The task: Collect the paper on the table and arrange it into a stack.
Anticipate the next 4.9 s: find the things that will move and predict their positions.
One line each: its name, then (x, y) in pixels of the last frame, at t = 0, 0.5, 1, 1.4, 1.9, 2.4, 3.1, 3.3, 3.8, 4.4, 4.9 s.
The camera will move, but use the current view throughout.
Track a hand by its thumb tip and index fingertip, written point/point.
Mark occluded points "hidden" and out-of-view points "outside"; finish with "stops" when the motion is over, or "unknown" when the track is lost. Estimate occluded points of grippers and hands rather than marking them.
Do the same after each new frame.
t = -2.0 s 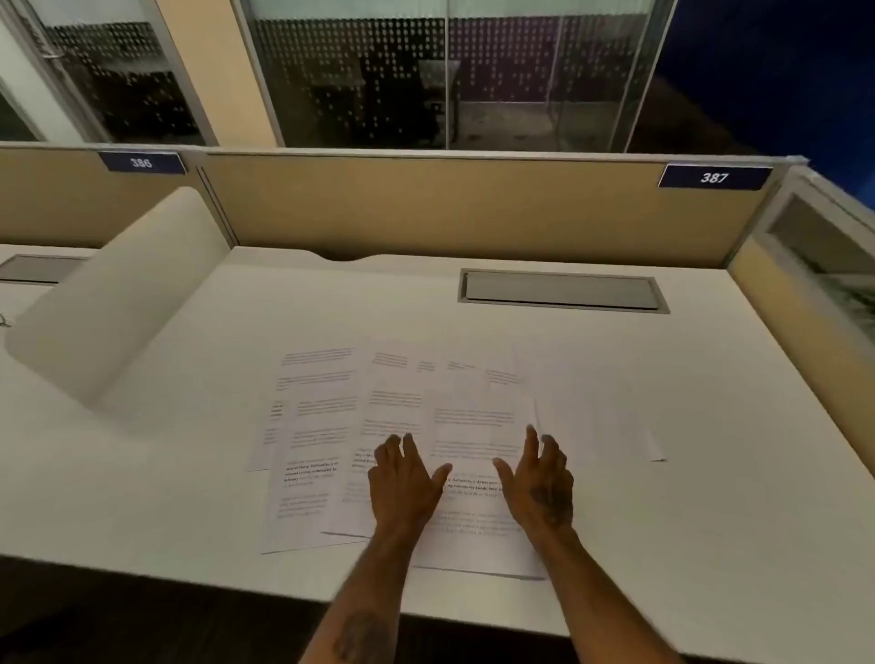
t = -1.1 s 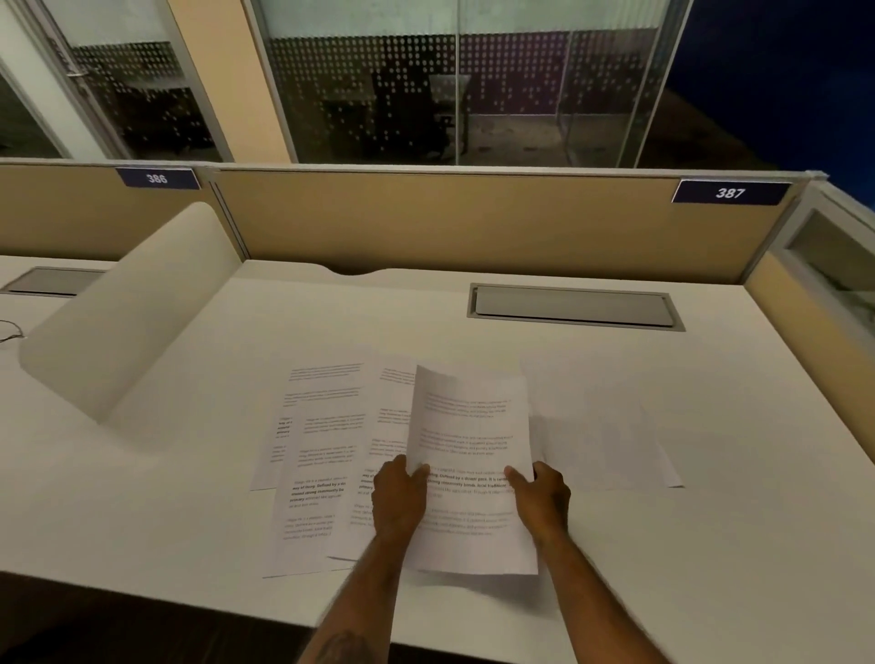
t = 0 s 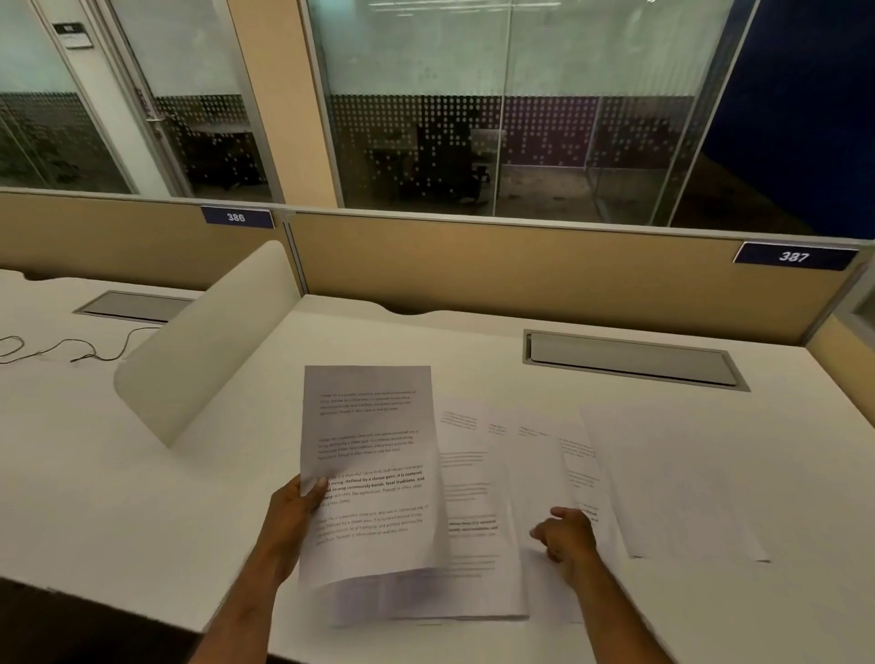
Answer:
printed paper stack: (372, 472) (364, 486) (351, 463) (397, 447) (395, 435) (361, 451) (334, 455) (322, 460) (316, 472) (298, 475) (304, 468)
printed paper sheet: (468, 518) (453, 513) (506, 391) (404, 450) hidden hidden hidden hidden hidden hidden hidden
printed paper sheet: (537, 493) (537, 493) (537, 493) (537, 493) (537, 493) (528, 530) (553, 532) (543, 536) (547, 532) (426, 515) (426, 534)
left hand: (325, 483)/(332, 476) (318, 497)/(324, 492) (310, 477)/(313, 466) (346, 449)/(354, 441) (353, 449)/(351, 434) (310, 471)/(311, 452) (282, 474)/(286, 456) (270, 481)/(274, 464) (262, 497)/(268, 478) (241, 503)/(247, 477) (244, 493)/(253, 469)
right hand: (535, 538)/(549, 518) (476, 539)/(506, 519) (547, 417)/(541, 413) (451, 450)/(457, 442) (484, 455)/(492, 451) (568, 562)/(593, 550) (499, 563)/(508, 544) (516, 532)/(539, 530) (578, 530)/(598, 531) (463, 520)/(486, 519) (464, 548)/(477, 540)

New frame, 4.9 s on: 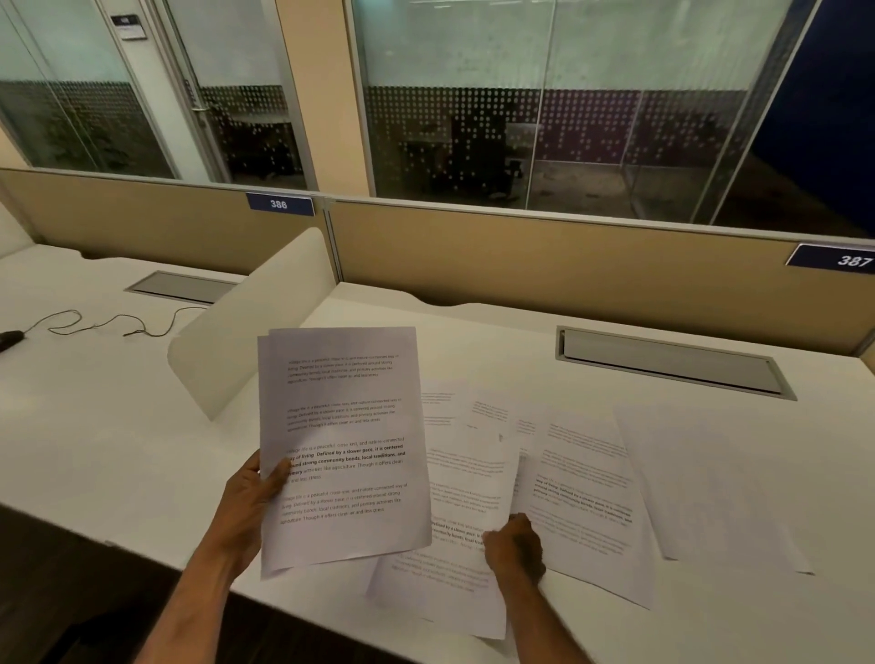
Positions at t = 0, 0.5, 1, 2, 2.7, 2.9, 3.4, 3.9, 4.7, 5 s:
printed paper stack: (344, 446) (376, 428) (418, 425) (468, 415) (460, 408) (458, 411) (449, 410) (415, 407) (424, 396) (462, 393)
printed paper sheet: (458, 520) (577, 388) (413, 426) hidden hidden hidden hidden hidden hidden hidden
printed paper sheet: (708, 489) (708, 489) (708, 489) (723, 485) (711, 501) (693, 507) (687, 465) (586, 487) (562, 365) (476, 378)
printed paper sheet: (585, 507) (585, 507) (585, 507) (585, 507) (585, 507) (585, 507) (585, 507) (568, 496) (541, 375) hidden
left hand: (289, 466)/(297, 444) (326, 444)/(330, 423) (357, 425)/(372, 423) (432, 430)/(432, 408) (422, 422)/(428, 403) (424, 426)/(430, 406) (414, 424)/(417, 405) (377, 420)/(381, 401) (391, 407)/(391, 387) (407, 402)/(410, 383)
right hand: (493, 537)/(506, 530) (624, 406)/(626, 390) (462, 434)/(484, 411) (751, 537)/(783, 549) (641, 507)/(666, 518) (730, 527)/(765, 540) (707, 477)/(713, 470) (606, 515)/(635, 517) (598, 399)/(589, 377) (503, 403)/(516, 387)

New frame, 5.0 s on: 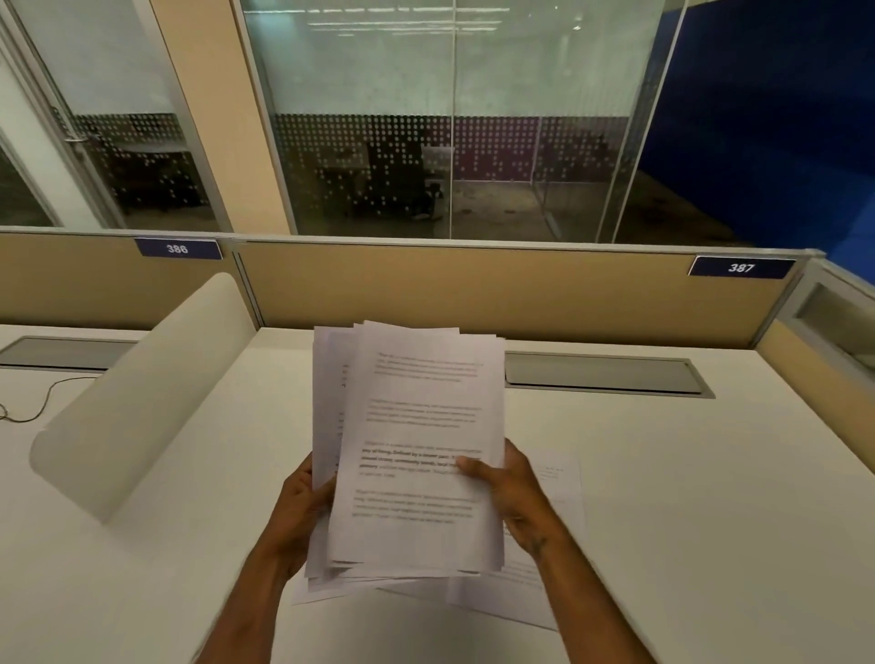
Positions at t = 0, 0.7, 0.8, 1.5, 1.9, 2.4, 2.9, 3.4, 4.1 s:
printed paper stack: (407, 455) (374, 468) (356, 471) (289, 476) (277, 476) (255, 476) (271, 465) (256, 450) (242, 471)
printed paper sheet: (540, 561) (540, 561) (540, 561) (473, 507) (460, 492) (393, 488) (361, 431) (216, 383) hidden
left hand: (346, 476)/(348, 451) (332, 484)/(334, 466) (313, 488)/(316, 469) (244, 499)/(252, 482) (234, 498)/(240, 481) (210, 500)/(221, 482) (224, 485)/(232, 468) (261, 452)/(264, 438) (198, 497)/(195, 472)
right hand: (453, 462)/(465, 438) (487, 464)/(505, 464) (532, 507)/(563, 510) (513, 533)/(562, 538) (519, 515)/(542, 525) (482, 527)/(505, 530) (498, 469)/(504, 455) (387, 403)/(389, 389) (355, 435)/(371, 430)

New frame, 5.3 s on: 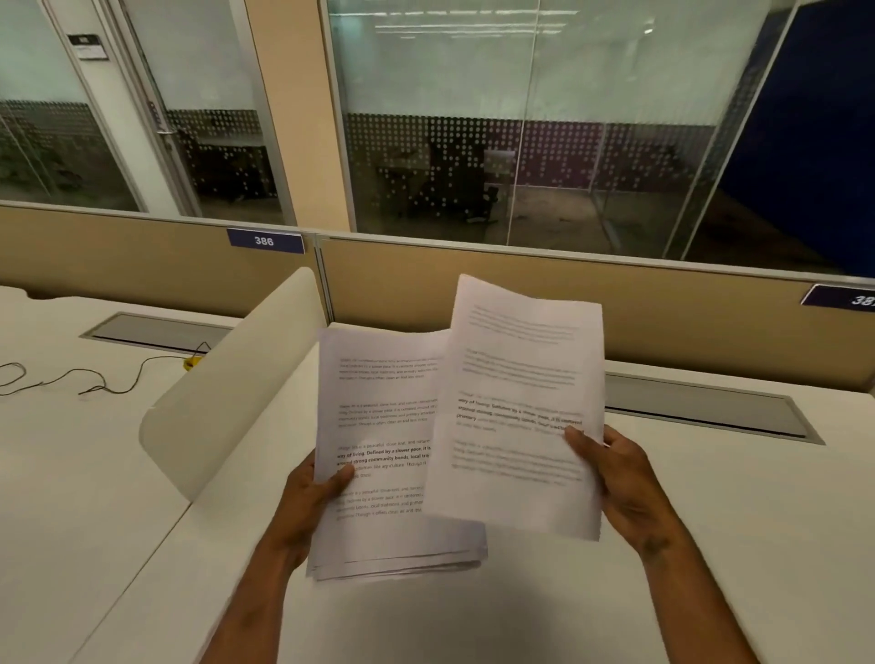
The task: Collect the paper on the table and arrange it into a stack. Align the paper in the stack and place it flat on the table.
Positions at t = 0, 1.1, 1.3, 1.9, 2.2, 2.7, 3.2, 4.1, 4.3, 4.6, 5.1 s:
printed paper stack: (390, 455) (607, 496) (630, 505) (678, 533) (670, 534) (659, 534) (644, 538) (655, 517) (647, 549) (648, 536) (636, 556)
left hand: (356, 471)/(354, 446) (570, 513)/(558, 488) (582, 502)/(579, 487) (610, 455)/(622, 491) (594, 458)/(612, 496) (632, 525)/(613, 497) (608, 536)/(602, 517) (502, 502)/(480, 470) (560, 507)/(541, 485) (570, 516)/(565, 515) (564, 553)/(559, 533)
right hand: (565, 439)/(560, 429) (663, 478)/(653, 463) (691, 487)/(677, 474) (757, 459)/(712, 477) (750, 451)/(701, 480) (689, 502)/(679, 485) (673, 524)/(666, 511) (751, 507)/(721, 478) (747, 519)/(710, 495) (744, 534)/(716, 513) (725, 554)/(703, 533)

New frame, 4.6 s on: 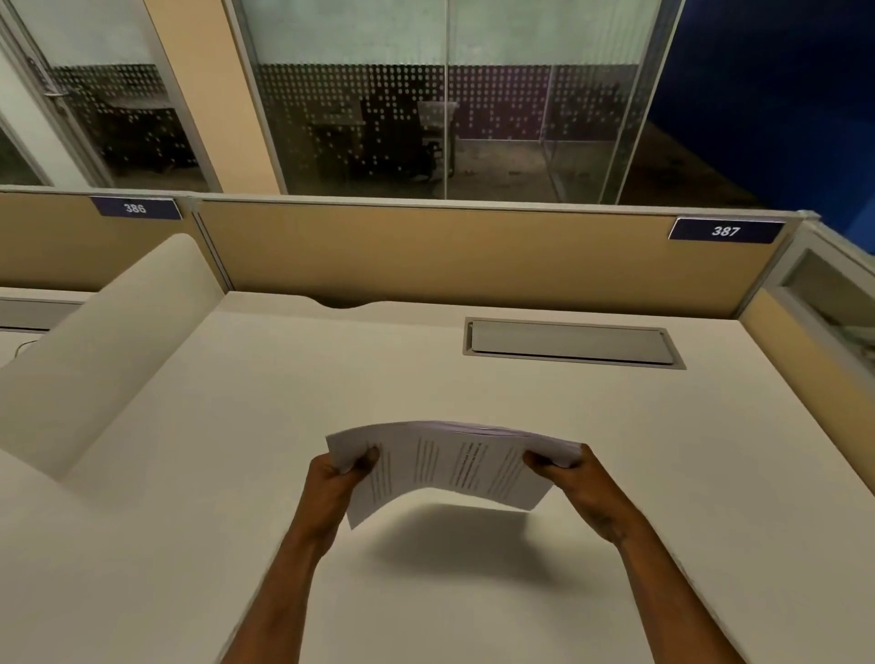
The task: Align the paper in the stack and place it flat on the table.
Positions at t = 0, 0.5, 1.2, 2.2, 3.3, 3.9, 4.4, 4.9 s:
printed paper stack: (448, 463) (450, 482) (449, 460) (464, 407) (407, 339) (412, 344) stops
left hand: (375, 452)/(384, 453) (387, 487)/(387, 470) (412, 389)/(408, 385) (412, 449)/(413, 444) (355, 363)/(362, 353) (366, 364)/(370, 359) (362, 374)/(363, 375) (358, 381)/(356, 377)
right hand: (527, 451)/(513, 436) (521, 471)/(510, 455) (487, 426)/(478, 419) (514, 386)/(508, 383) (442, 376)/(435, 375) (448, 373)/(447, 380) (458, 383)/(450, 388) (456, 390)/(462, 388)

